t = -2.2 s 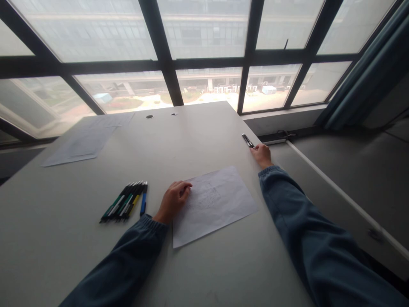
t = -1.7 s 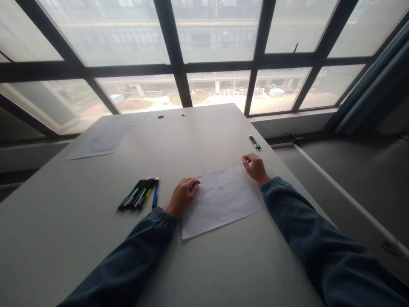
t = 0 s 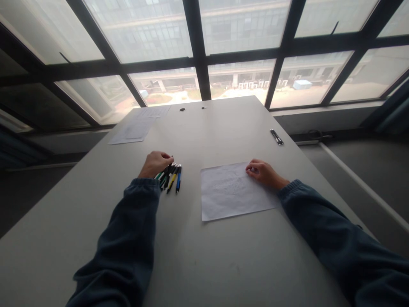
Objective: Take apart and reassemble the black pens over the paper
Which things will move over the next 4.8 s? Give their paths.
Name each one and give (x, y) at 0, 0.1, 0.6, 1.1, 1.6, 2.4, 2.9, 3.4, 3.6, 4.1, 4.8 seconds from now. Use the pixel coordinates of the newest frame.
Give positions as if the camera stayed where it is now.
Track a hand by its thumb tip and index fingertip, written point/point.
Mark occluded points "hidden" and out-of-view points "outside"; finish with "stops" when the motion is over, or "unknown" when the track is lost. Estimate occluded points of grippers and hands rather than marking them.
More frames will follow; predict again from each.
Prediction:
black pen: (168, 177) (168, 169) (220, 163) (228, 169) (228, 171) (228, 171) (229, 171) stops
left hand: (173, 160)/(171, 161) (172, 154)/(170, 155) (206, 157)/(204, 157) (216, 173)/(214, 168) stops
right hand: (249, 172)/(247, 172) (249, 172)/(246, 172) (244, 167)/(240, 166) (243, 168)/(242, 165) (245, 170)/(244, 166) (243, 169)/(244, 166) (244, 169)/(244, 167) (245, 172)/(245, 171) stops

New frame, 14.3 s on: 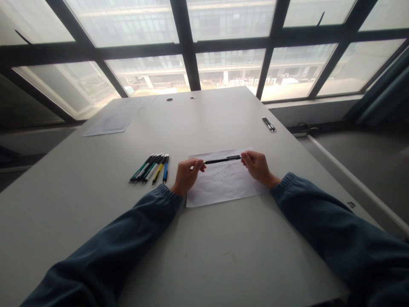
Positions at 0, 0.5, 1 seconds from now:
left hand: (203, 160)/(204, 171) (207, 163)/(206, 167) (207, 163)/(206, 161)
right hand: (242, 153)/(244, 164) (241, 152)/(242, 160) (236, 157)/(234, 154)

